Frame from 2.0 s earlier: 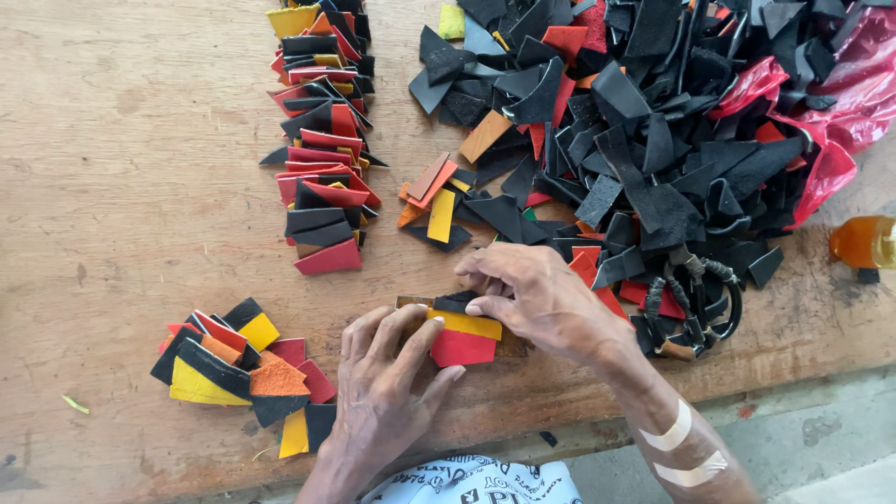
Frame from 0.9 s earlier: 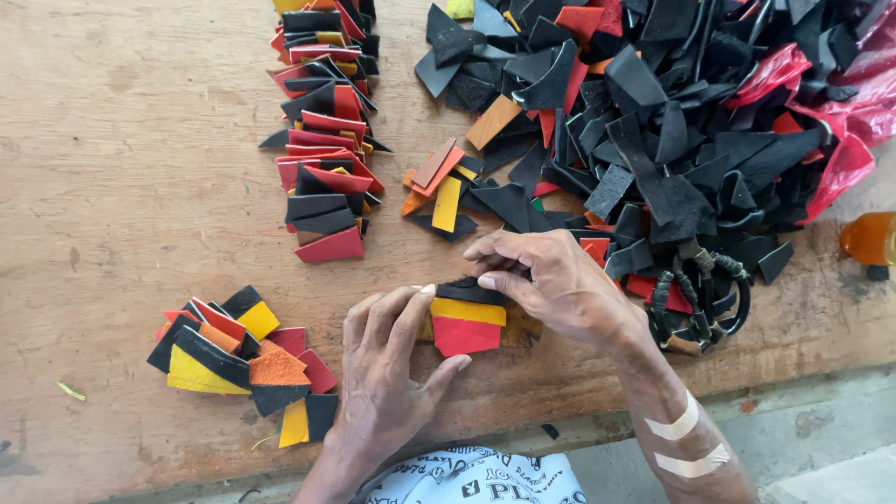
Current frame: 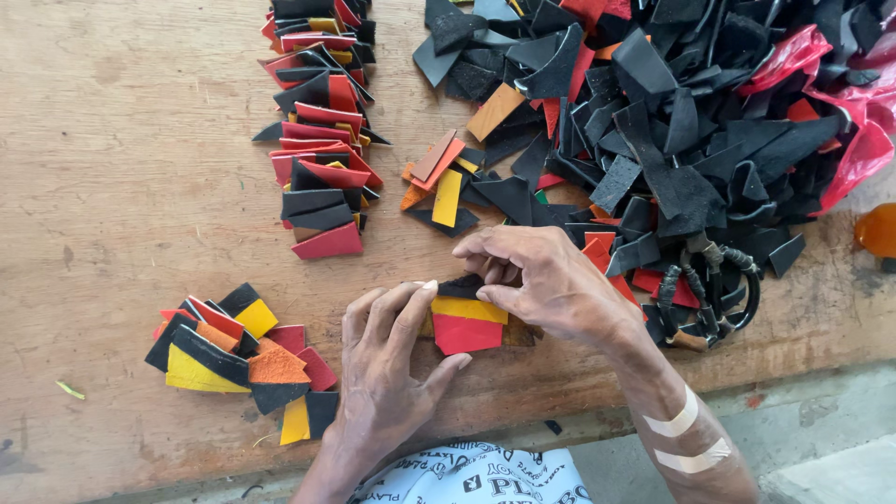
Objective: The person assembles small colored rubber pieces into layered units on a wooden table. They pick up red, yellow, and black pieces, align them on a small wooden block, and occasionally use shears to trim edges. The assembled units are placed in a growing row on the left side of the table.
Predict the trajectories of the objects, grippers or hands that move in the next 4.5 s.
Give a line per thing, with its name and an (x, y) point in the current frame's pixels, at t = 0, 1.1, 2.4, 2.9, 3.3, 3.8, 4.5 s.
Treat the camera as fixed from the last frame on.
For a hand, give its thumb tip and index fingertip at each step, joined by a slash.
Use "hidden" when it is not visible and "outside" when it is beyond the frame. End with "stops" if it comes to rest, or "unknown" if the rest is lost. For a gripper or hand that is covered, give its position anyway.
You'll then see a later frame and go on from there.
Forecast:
short black rubber strip: hidden hidden hidden hidden hidden (496, 174) (474, 291)
left hand: (464, 364)/(429, 284) (450, 348)/(454, 327) (448, 341)/(450, 323) (447, 341)/(449, 324) (445, 344)/(447, 322) (421, 336)/(413, 309) (448, 370)/(455, 340)
right hand: (478, 296)/(457, 248) (501, 284)/(494, 270) (555, 129)/(550, 102) (547, 141)/(548, 84) (502, 122)/(510, 88) (516, 183)/(522, 172) (496, 289)/(490, 274)

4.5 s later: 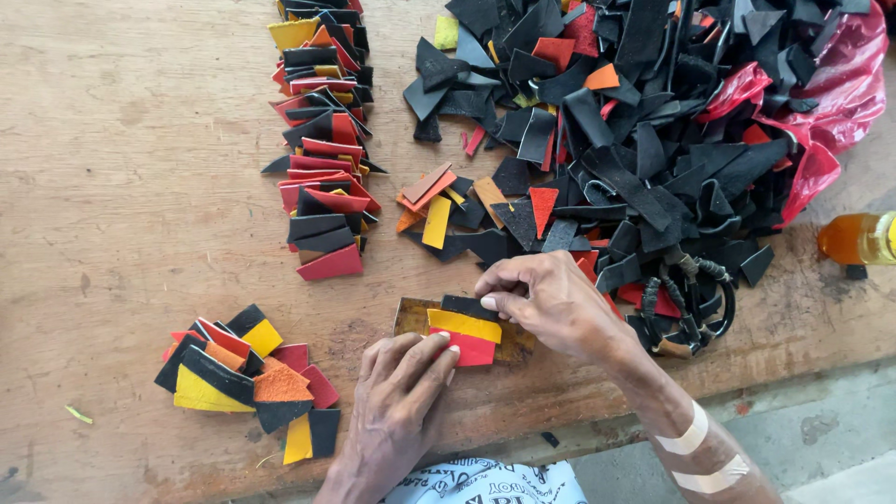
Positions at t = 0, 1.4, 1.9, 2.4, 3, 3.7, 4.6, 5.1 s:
long pointed black rubber strip: hidden hidden hidden hidden hidden (572, 263) (512, 298) (480, 333)
left hand: (448, 381)/(453, 351) (432, 357)/(436, 331) (432, 357)/(435, 330) (429, 358)/(431, 331) (425, 350)/(427, 329) (418, 347)/(420, 324) (423, 361)/(419, 339) (455, 347)/(446, 312)
right hand: (489, 304)/(483, 290) (455, 97)/(463, 65) (542, 160)/(538, 144) (439, 115)/(456, 90) (576, 213)/(569, 187) (564, 226)/(563, 187) (504, 282)/(490, 261) (476, 317)/(468, 304)

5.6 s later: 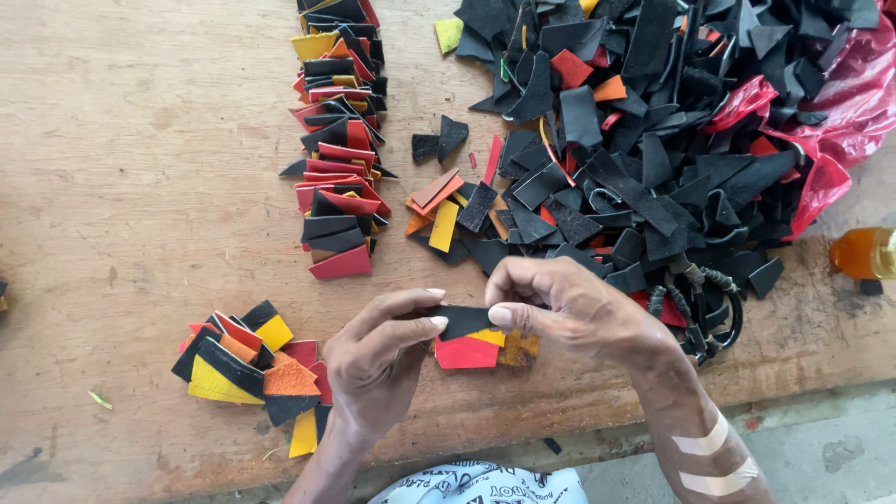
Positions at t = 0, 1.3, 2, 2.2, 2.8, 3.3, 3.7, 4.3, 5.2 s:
red and yellow rubber piece: (468, 347) (468, 347) (468, 347) (468, 347) (470, 342) (436, 345) (360, 271) (339, 245) (339, 245)
long pointed black rubber strip: (463, 321) (473, 311) (472, 309) (471, 307) (470, 312) (491, 292) (403, 321) (329, 269) (349, 270)
left hand: (435, 332)/(440, 321) (456, 394)/(470, 356) (460, 385)/(470, 354) (441, 381)/(441, 351) (476, 367)/(433, 334) (424, 350)/(425, 326) (338, 266)/(349, 227) (233, 288)/(222, 261) (220, 297)/(207, 260)
right hand: (492, 320)/(498, 308) (485, 302)/(483, 283) (516, 310)/(499, 277) (561, 288)/(548, 267) (491, 326)/(486, 292) (501, 307)/(503, 290) (421, 327)/(420, 308) (332, 263)/(347, 248) (300, 387)/(273, 347)

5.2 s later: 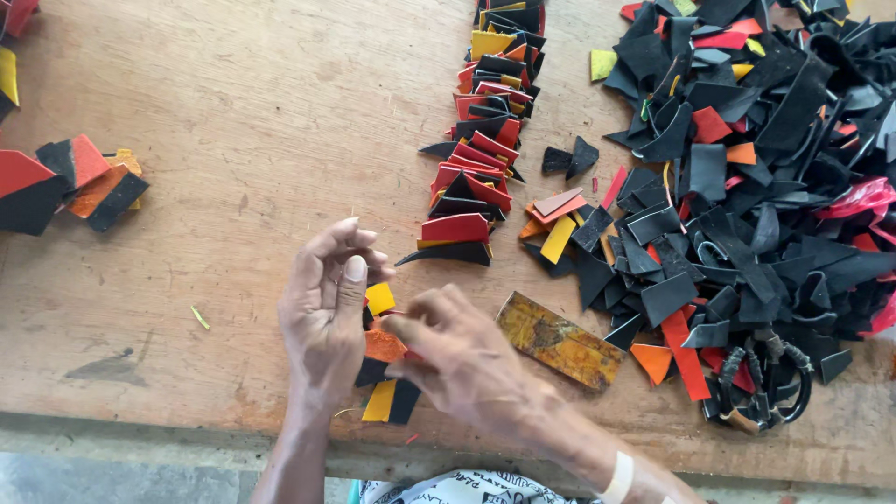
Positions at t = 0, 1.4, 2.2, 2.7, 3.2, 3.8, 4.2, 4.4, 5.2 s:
flat stained wooden block: (560, 342) (580, 350) (585, 350) (594, 349) (617, 350) (651, 360) stops
orange and black rubber piece: (381, 351) (562, 363) (573, 354) (581, 357) (581, 357) (603, 362) (683, 340) (693, 337) (661, 287)
shears with wrapped black handles: (757, 363) (757, 363) (757, 363) (757, 363) (757, 363) (757, 363) (757, 363) (757, 363) (849, 379)
left hand: (361, 260)/(359, 223) (512, 339)/(522, 288) (524, 364)/(545, 305) (525, 362)/(545, 305) (530, 361)/(552, 308) (586, 376)/(581, 352) (679, 345)/(693, 309) (679, 329)/(691, 284) (652, 300)/(658, 240)
right hand: (403, 364)/(392, 320) (574, 388)/(577, 333) (567, 393)/(580, 324) (551, 406)/(594, 319) (597, 401)/(631, 335) (698, 410)/(709, 401) (801, 416)/(848, 394) (805, 429)/(862, 412) (847, 447)/(871, 433)

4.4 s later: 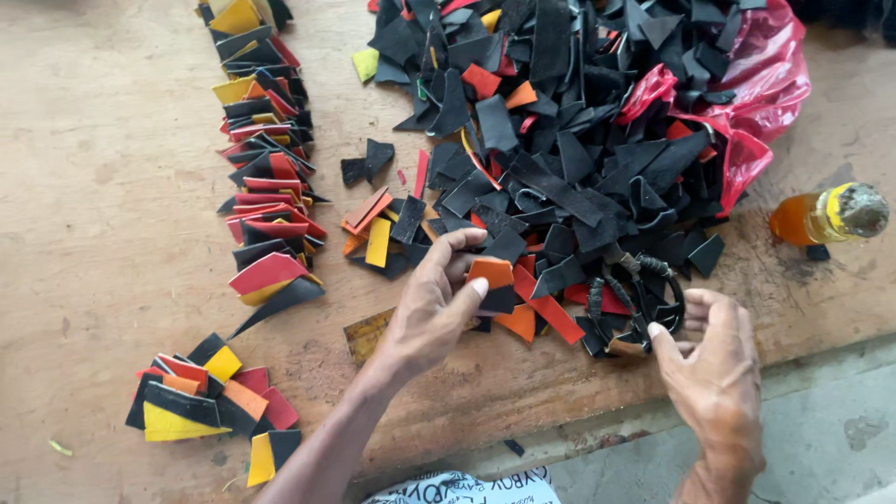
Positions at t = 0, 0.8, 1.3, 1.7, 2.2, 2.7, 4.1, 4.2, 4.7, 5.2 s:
flat stained wooden block: (403, 330) (403, 330) (403, 330) (403, 330) (403, 330) (403, 330) (403, 330) (403, 330) (403, 330) (385, 323)
orange and black rubber piece: (491, 284) (425, 251) (411, 212) (405, 196) (406, 197) (409, 199) (427, 223) (419, 230) (413, 320) (406, 342)
shears with wrapped black handles: (633, 284) (691, 264) (501, 306) (479, 295) (482, 292) (480, 293) (489, 300) (512, 283) (581, 254) (560, 254)
left hand: (482, 282)/(484, 236) (435, 266)/(416, 209) (432, 240)/(418, 200) (432, 222)/(414, 178) (429, 220)/(415, 176) (430, 223)/(417, 178) (450, 252)/(437, 203) (439, 254)/(422, 197) (412, 348)/(388, 312) (371, 365)/(364, 310)
right hand: (651, 326)/(688, 292) (680, 330)/(697, 308) (468, 361)/(478, 336) (443, 341)/(461, 330) (451, 327)/(467, 328) (453, 323)/(468, 331) (458, 310)/(471, 323) (477, 305)/(495, 312) (570, 304)/(606, 262) (412, 373)/(412, 318)

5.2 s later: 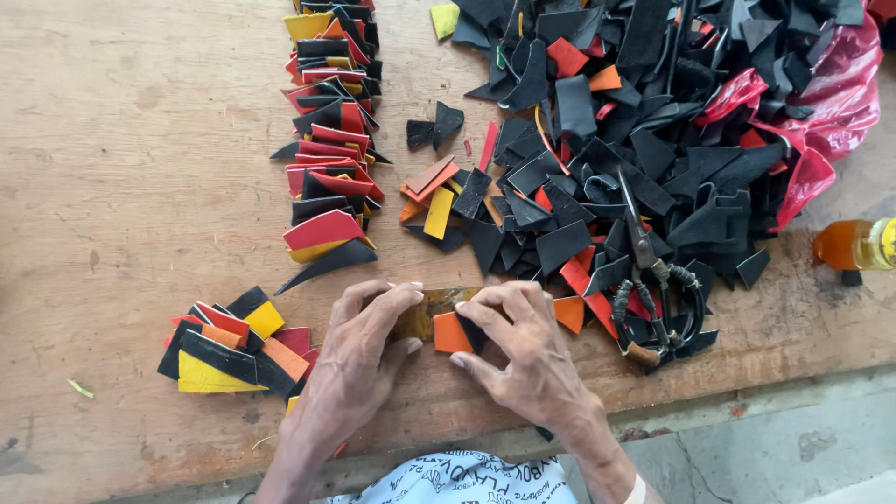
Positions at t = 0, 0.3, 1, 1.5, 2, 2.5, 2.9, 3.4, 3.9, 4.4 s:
orange and black rubber piece: (458, 332) (440, 333) (436, 329) (436, 329) (437, 325) (440, 326) (439, 326) (441, 328) stops
yellow rectangular rubber strip: (438, 213) (438, 213) (438, 213) (434, 213) (434, 291) (443, 293) stops
left hand: (414, 349)/(416, 292) (405, 351)/(411, 295) (400, 342)/(402, 285) (412, 349)/(404, 288) (432, 362)/(428, 327) (430, 359)/(432, 327) (430, 362)/(423, 314) (430, 355)/(398, 280) (429, 351)/(396, 300) (457, 355)/(415, 315)
right hand: (455, 362)/(463, 305) (436, 367)/(442, 309) (567, 269)/(579, 244) (438, 233)/(457, 210) (450, 282)/(444, 273) (457, 280)/(449, 274) (456, 272)/(449, 265) (521, 291)/(512, 274) (493, 301)/(482, 278) (479, 287)/(463, 267)

